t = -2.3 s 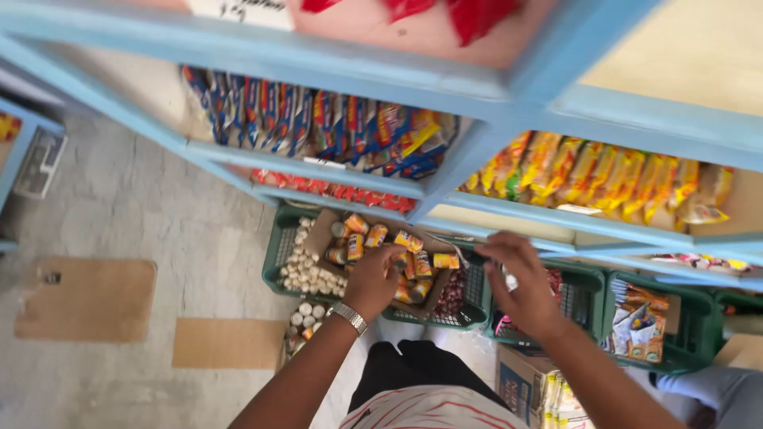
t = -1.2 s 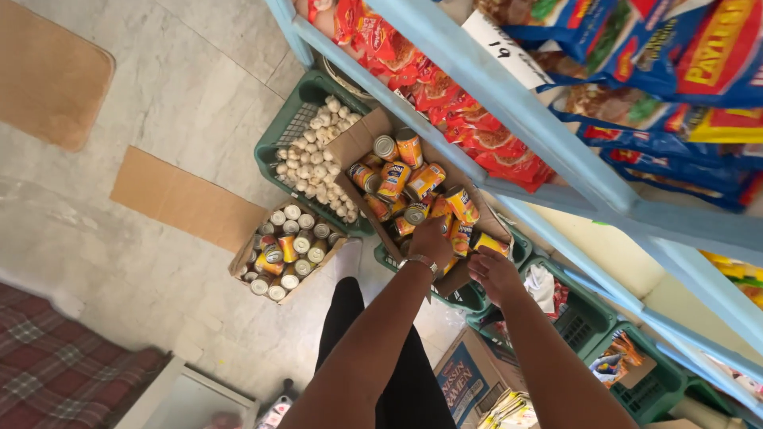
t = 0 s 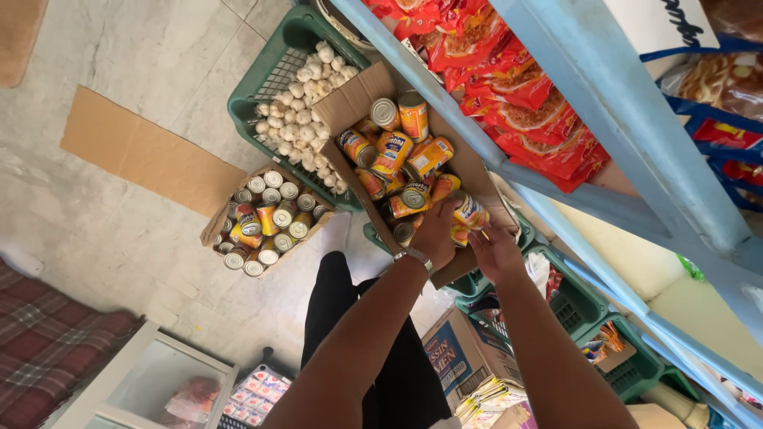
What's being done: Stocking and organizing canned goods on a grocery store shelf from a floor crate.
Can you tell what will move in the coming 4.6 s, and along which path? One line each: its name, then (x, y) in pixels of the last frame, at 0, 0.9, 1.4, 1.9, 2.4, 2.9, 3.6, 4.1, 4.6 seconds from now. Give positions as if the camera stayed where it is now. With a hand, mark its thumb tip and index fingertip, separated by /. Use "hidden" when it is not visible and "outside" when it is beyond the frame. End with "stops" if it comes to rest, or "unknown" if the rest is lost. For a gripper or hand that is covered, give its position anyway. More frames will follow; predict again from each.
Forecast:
yellow Argentina meat can: (470, 212) (472, 269) (466, 343) outside outside outside hidden hidden hidden
left hand: (451, 232)/(459, 199) (444, 302)/(461, 271) (450, 381)/(460, 352) outside outside unknown
right hand: (488, 226)/(485, 217) (492, 277)/(489, 274) (488, 337)/(481, 333) (519, 421)/(507, 408) outside outside unknown

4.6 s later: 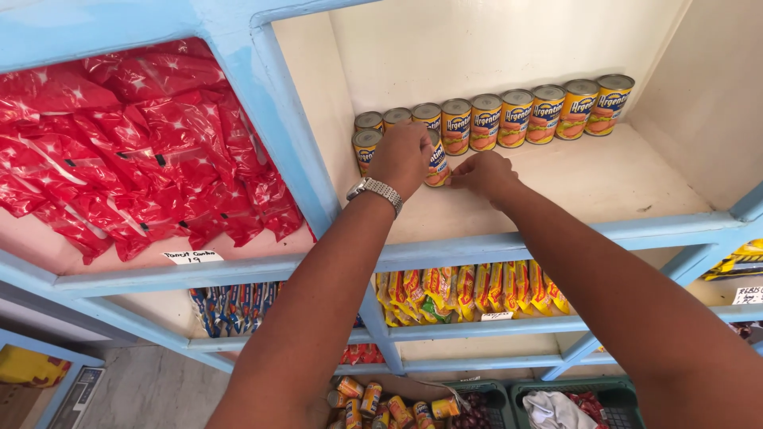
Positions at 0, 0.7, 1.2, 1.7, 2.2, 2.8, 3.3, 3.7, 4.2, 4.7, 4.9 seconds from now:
yellow Argentina meat can: (434, 161) (430, 157) (423, 159) (424, 158) hidden hidden (413, 161) stops
left hand: (429, 145)/(423, 147) (430, 136)/(427, 138) (424, 127)/(421, 135) (418, 127)/(417, 132) (418, 133)/(416, 134) (418, 146)/(416, 139) (437, 292)/(444, 274) (401, 407)/(401, 392) outside (419, 424)/(416, 413) (420, 425)/(418, 413)
right hand: (447, 186)/(459, 181) (439, 183)/(448, 177) (440, 190)/(435, 177) (440, 190)/(435, 180) (434, 194)/(428, 176) (446, 196)/(441, 177) (470, 240)/(463, 224) (443, 390)/(434, 369) outside outside outside

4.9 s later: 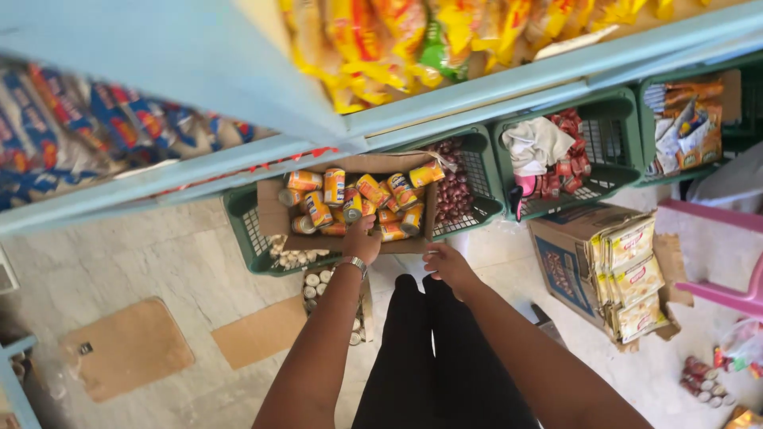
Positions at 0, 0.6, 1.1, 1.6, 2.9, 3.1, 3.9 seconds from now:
yellow Argentina meat can: (402, 189) (402, 189) (391, 200) (395, 207) (474, 319) (535, 329) hidden
left hand: (378, 231)/(373, 217) (389, 198)/(384, 180) (388, 192)/(385, 176) (383, 207)/(388, 189) outside/(469, 399) outside unknown
right hand: (429, 262)/(427, 247) (415, 241)/(415, 229) (403, 222)/(404, 211) (405, 221)/(400, 212) (544, 363)/(502, 327) (630, 389)/(571, 328) unknown

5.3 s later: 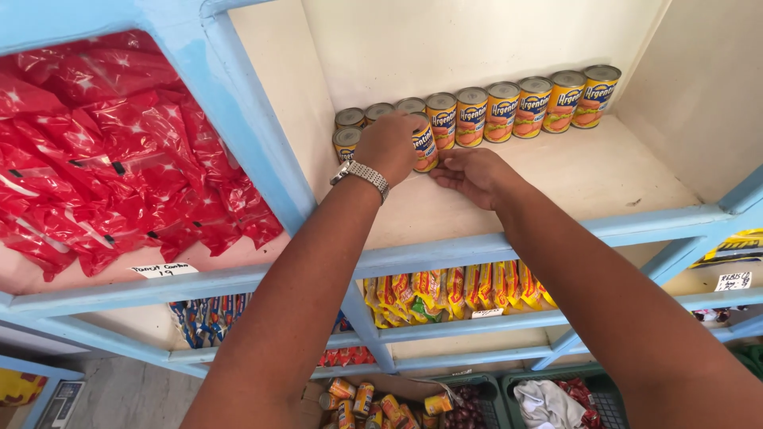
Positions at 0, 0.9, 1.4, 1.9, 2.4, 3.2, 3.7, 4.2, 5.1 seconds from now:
yellow Argentina meat can: (421, 144) (423, 151) (422, 148) (417, 149) (419, 149) (417, 171) stops
left hand: (412, 141)/(425, 127) (420, 143)/(432, 131) (415, 139)/(427, 134) (408, 137)/(424, 131) (412, 145)/(431, 129) (430, 202)/(459, 167) (414, 254)/(416, 216) (417, 339)/(423, 303) outside
right hand: (449, 158)/(434, 157) (441, 168)/(427, 160) (443, 167)/(432, 149) (447, 162)/(439, 146) (445, 159)/(440, 142) (456, 164)/(459, 141) (449, 226)/(447, 196) (456, 371)/(449, 344) outside

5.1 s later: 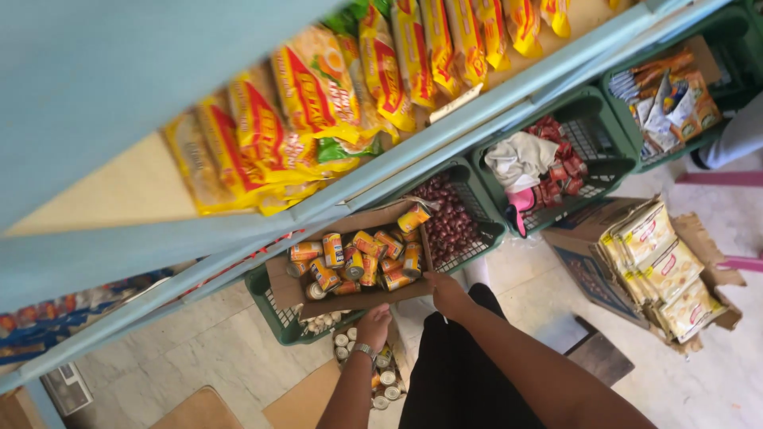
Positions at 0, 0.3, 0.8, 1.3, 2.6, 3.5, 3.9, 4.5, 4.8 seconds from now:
yellow Argentina meat can: (412, 257) (412, 257) (412, 257) (405, 258) (397, 280) (422, 343) (432, 317) (473, 287) (544, 174)
left hand: (389, 315)/(389, 305) (404, 304)/(404, 298) (409, 274)/(407, 268) (397, 264)/(398, 259) (394, 305)/(380, 272) (398, 388)/(408, 346) (406, 414)/(433, 378) unknown
right hand: (436, 286)/(424, 276) (428, 292)/(426, 271) (416, 281)/(417, 264) (415, 274)/(415, 246) (420, 290)/(414, 275) (456, 373)/(442, 357) (491, 370)/(464, 346) (567, 365)/(525, 340) outside/(727, 279)

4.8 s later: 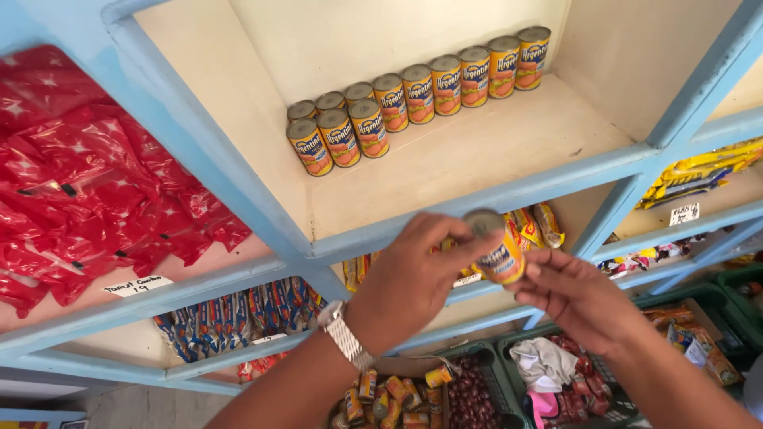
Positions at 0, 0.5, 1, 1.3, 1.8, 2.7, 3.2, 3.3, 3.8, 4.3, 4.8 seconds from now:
yellow Argentina meat can: (496, 248) (441, 134) (416, 117) (411, 116) (409, 125) (404, 126) (402, 124) (401, 125) (400, 126) (400, 136) (400, 136)
left hand: (452, 266)/(498, 238) (397, 152)/(435, 106) (389, 128)/(420, 91) (389, 126)/(414, 88) (395, 120)/(416, 99) (393, 122)/(414, 107) (392, 124)/(413, 105) (392, 123)/(413, 104) (388, 126)/(412, 103) (385, 207)/(414, 174) (352, 346)/(370, 326)
right hand: (539, 267)/(524, 258) (481, 141)/(473, 142) (446, 131)/(438, 128) (437, 134)/(429, 130) (432, 136)/(422, 140) (435, 140)/(430, 120) (435, 135)/(431, 114) (434, 136)/(430, 115) (439, 135)/(433, 113) (457, 119)/(442, 80) (454, 210)/(467, 191)

